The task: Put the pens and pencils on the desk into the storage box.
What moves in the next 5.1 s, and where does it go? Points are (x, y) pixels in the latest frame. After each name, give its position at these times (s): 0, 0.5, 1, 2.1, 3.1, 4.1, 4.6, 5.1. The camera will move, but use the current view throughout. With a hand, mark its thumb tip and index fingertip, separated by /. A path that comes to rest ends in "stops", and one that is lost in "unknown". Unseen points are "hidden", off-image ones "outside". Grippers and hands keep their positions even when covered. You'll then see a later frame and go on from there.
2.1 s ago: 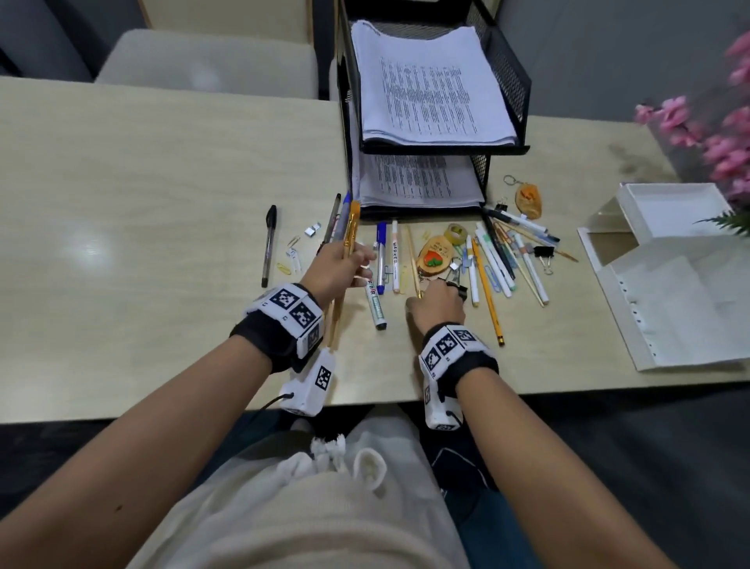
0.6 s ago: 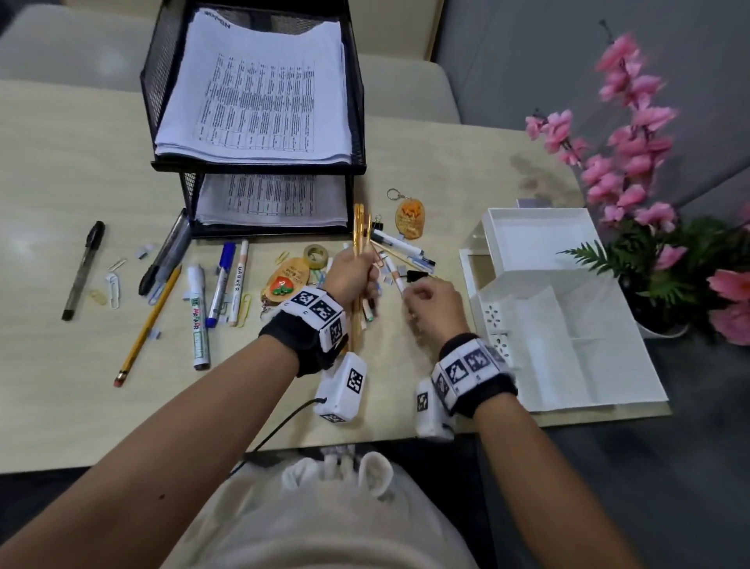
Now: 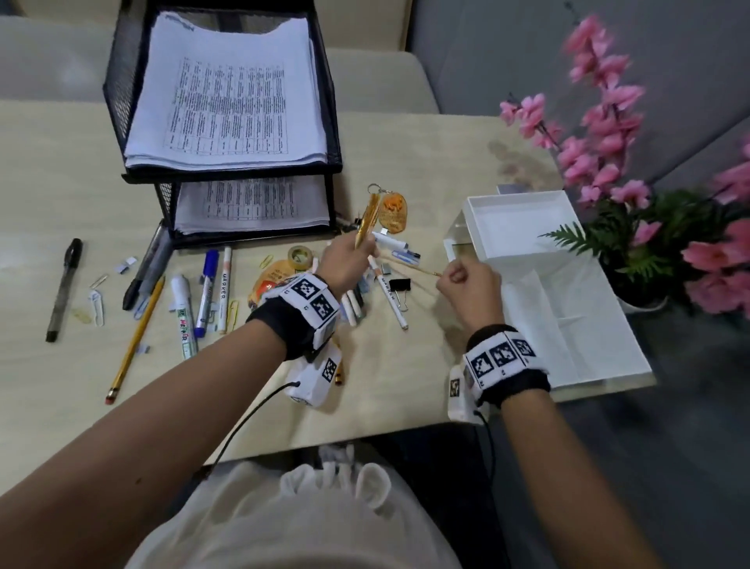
bunch of yellow paintbrushes: (359, 241) (586, 272) (609, 318) (628, 369) stops
thin yellow paintbrush: (416, 269) (669, 354) (645, 372) hidden hidden hidden hidden hidden
white pen with grey band: (347, 307) (347, 307) (347, 307) (347, 307) (306, 297) (313, 305) (297, 277) (511, 264)
white pen with grey cap: (389, 242) (389, 242) (389, 242) (371, 235) (377, 248) (316, 298) (299, 271) (511, 242)
slim white printed marker: (388, 292) (388, 292) (388, 292) (388, 292) (388, 292) (331, 309) (309, 300) hidden
black marker: (349, 268) (349, 268) (349, 268) (349, 268) (349, 268) (349, 268) (349, 259) (594, 296)
left hand: (372, 231)/(377, 255) (632, 287)/(601, 294) (634, 345)/(620, 322) (275, 261)/(282, 262) (318, 273)/(328, 274) (321, 279)/(335, 276) (307, 254)/(316, 278) (522, 264)/(510, 260)
right hand: (443, 281)/(441, 280) (724, 363)/(735, 368) (659, 379)/(670, 378) (407, 238)/(399, 241) (405, 262)/(405, 260) (333, 321)/(332, 327) (357, 279)/(359, 281) (584, 298)/(589, 289)

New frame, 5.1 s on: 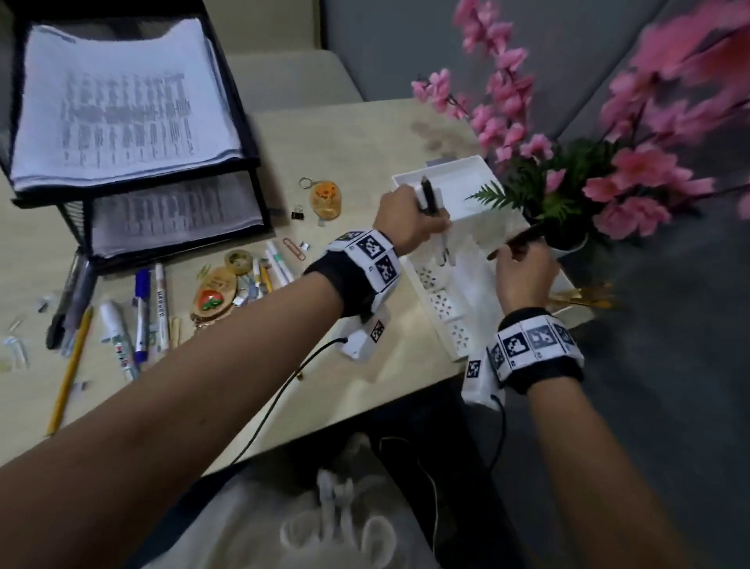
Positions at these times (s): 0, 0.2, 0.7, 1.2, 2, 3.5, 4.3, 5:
white pen with grey band: (441, 229) (483, 197) hidden hidden hidden hidden hidden hidden
white pen with grey cap: (431, 205) (487, 195) (497, 224) (498, 234) stops
black marker: (516, 243) (522, 247) (511, 247) (484, 238) stops
white pen with green band: (281, 263) (281, 263) (281, 263) (261, 275) (226, 295) (415, 215) (477, 238) (477, 238)
white pen with pale blue band: (274, 269) (274, 269) (274, 269) (263, 282) (243, 304) hidden hidden hidden
yellow pencil: (267, 282) (267, 282) (267, 282) (267, 282) (267, 282) (510, 234) (470, 246) (470, 246)
left hand: (444, 224)/(435, 223) (500, 213)/(486, 215) (496, 243)/(488, 244) (327, 257)/(335, 264) (220, 280)/(225, 282) (437, 234)/(429, 235) (454, 247)/(450, 243) (149, 339)/(159, 340)
right hand: (507, 246)/(511, 238) (518, 248)/(519, 243) (506, 262)/(502, 252) (364, 251)/(355, 243) (266, 311)/(258, 313) (478, 250)/(483, 244) (521, 231)/(521, 213) (259, 320)/(273, 309)

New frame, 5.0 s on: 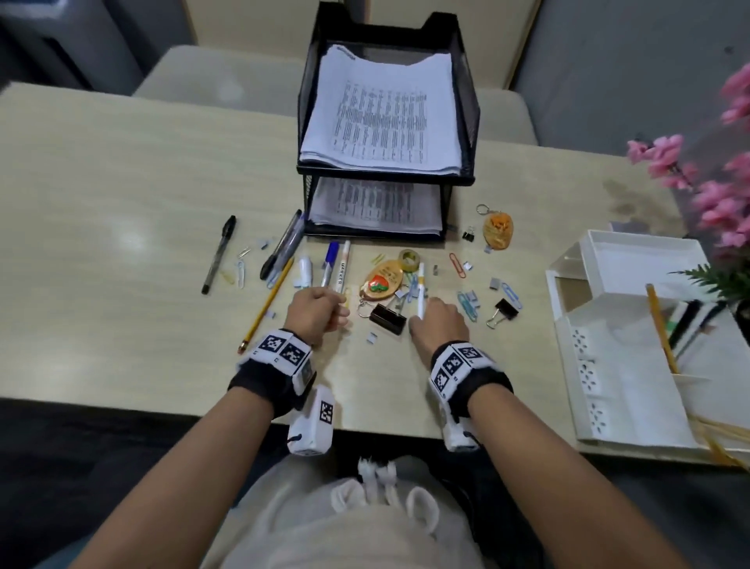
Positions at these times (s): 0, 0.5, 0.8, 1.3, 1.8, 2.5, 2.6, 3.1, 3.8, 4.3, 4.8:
yellow pencil: (662, 328) (662, 328) (662, 328) (662, 328) (662, 328) (662, 328) (662, 328) (662, 328) hidden hidden (703, 302)
white pen with yellow band: (421, 290) (302, 279) (245, 285) (273, 273) (261, 287) (284, 259) (335, 262) (681, 299) hidden hidden hidden
white acrylic marker: (342, 266) (342, 266) (343, 268) (288, 277) (275, 298) hidden hidden hidden hidden hidden hidden
white pen with blue cap: (328, 264) (328, 264) (328, 264) (328, 264) (328, 271) (288, 293) (330, 296) (670, 311) (715, 315) (715, 315) (714, 332)
thick white marker: (305, 273) (305, 273) (305, 273) (305, 273) (305, 273) (336, 296) (392, 284) outside (712, 325) (730, 306) (730, 306)
left hand: (334, 298)/(344, 302) (311, 264)/(314, 272) (258, 279)/(265, 281) (283, 257)/(288, 263) (276, 276)/(282, 274) (298, 252)/(301, 272) (342, 252)/(346, 280) (696, 307)/(673, 312) (673, 313)/(674, 272) (685, 274)/(680, 259) (713, 260)/(694, 271)
right hand: (417, 316)/(427, 312) (344, 295)/(336, 299) (338, 286)/(352, 286) (310, 284)/(306, 295) (329, 273)/(326, 280) (333, 309)/(340, 309) (379, 302)/(386, 296) outside (730, 354)/(727, 313) (735, 320)/(743, 284) (677, 325)/(692, 344)

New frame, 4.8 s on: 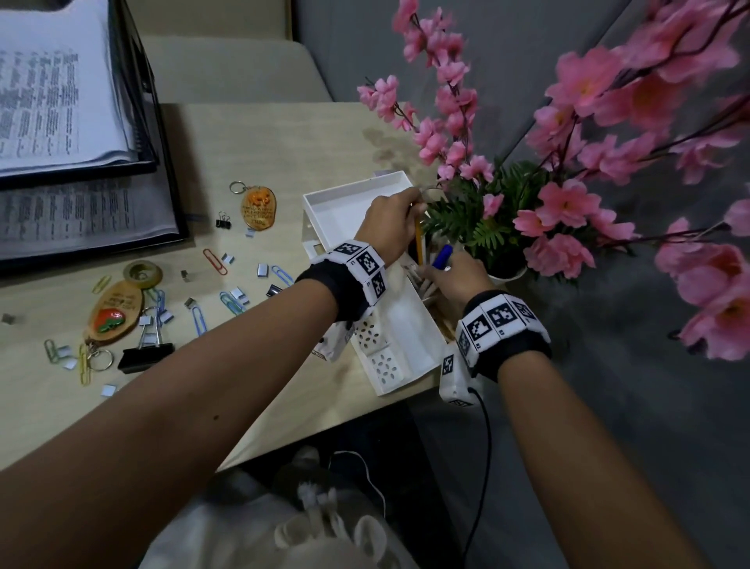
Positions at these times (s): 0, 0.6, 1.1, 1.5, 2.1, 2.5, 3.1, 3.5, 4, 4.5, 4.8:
yellow pencil: (420, 243) (409, 243) (399, 242) (390, 242) hidden hidden hidden hidden hidden hidden hidden
thick white marker: (446, 238) (445, 234) (418, 250) hidden hidden hidden hidden hidden hidden hidden hidden
left hand: (419, 200)/(415, 213) (434, 229)/(422, 218) (415, 212)/(421, 206) (238, 222)/(250, 230) outside outside outside outside outside outside outside
right hand: (418, 266)/(433, 279) (428, 261)/(438, 254) (441, 243)/(432, 245) (297, 192)/(287, 183) outside outside outside outside outside outside outside

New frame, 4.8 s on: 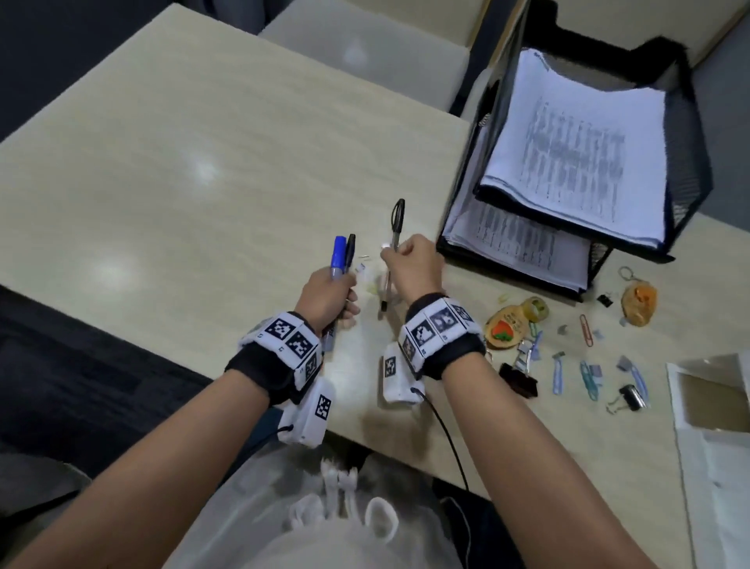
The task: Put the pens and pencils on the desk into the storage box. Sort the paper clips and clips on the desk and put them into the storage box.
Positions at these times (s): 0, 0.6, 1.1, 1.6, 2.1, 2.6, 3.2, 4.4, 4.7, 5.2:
yellow pencil with red eraser: (410, 344) outside outside outside outside outside stops
grey marker with blue cap: (335, 287) outside outside outside outside outside outside outside stops
black ballpoint pen: (347, 267) outside outside hidden hidden hidden hidden hidden hidden hidden
black ballpoint pen: (391, 255) outside outside outside outside hidden hidden hidden hidden hidden
large black binder clip: (518, 380) (518, 380) (518, 380) (518, 380) (518, 380) (518, 380) (518, 380) (543, 410) (699, 455) outside
wooden strawberry keychain: (506, 327) (506, 327) (506, 327) (506, 327) (506, 327) (506, 327) (506, 327) (540, 336) (652, 363) outside
left hand: (350, 276)/(353, 283) outside outside outside outside outside outside (542, 352)/(525, 341) (689, 364)/(646, 345) outside
right hand: (384, 250)/(395, 259) outside outside outside outside outside outside (556, 425)/(553, 407) (705, 465)/(728, 460) outside

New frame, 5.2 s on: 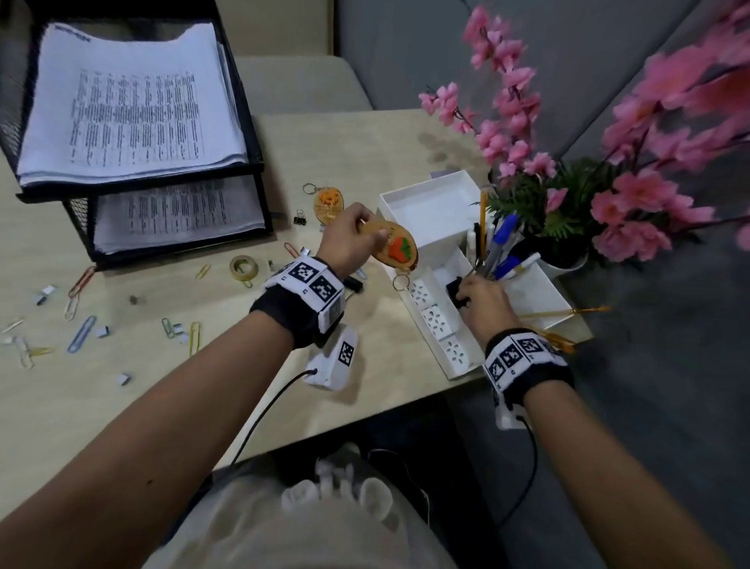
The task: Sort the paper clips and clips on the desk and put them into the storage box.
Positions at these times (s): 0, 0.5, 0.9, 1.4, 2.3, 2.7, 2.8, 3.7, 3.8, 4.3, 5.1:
wooden strawberry keychain: (393, 244) (410, 205) (426, 206) (414, 226) stops
wooden keychain with orange figure: (328, 204) (328, 204) (337, 200) (343, 234) (378, 172) (441, 175) (444, 205) (442, 214) stops
medium black binder clip: (353, 284) (353, 284) (353, 284) (353, 284) (353, 284) (353, 284) (353, 284) (335, 298) (337, 299) (438, 265) hidden
small tape roll: (244, 269) (244, 269) (244, 269) (244, 269) (244, 269) (244, 269) (244, 269) (244, 269) (244, 269) (246, 266) (406, 281)
left hand: (382, 230)/(376, 227) (392, 205)/(388, 209) (339, 202)/(338, 196) (346, 238)/(327, 208) (380, 147)/(376, 166) (362, 260)/(356, 251) (356, 282)/(360, 270) (300, 280)/(299, 271) (280, 275)/(285, 277) (251, 274)/(237, 269) (279, 261)/(291, 285)
right hand: (468, 303)/(457, 297) (432, 206)/(430, 199) (433, 182)/(427, 179) (417, 226)/(407, 203) (393, 173)/(389, 156) (462, 171)/(450, 151) (459, 191)/(448, 179) (351, 310)/(356, 301) (354, 310)/(354, 308) (460, 275)/(454, 266) (417, 284)/(412, 280)

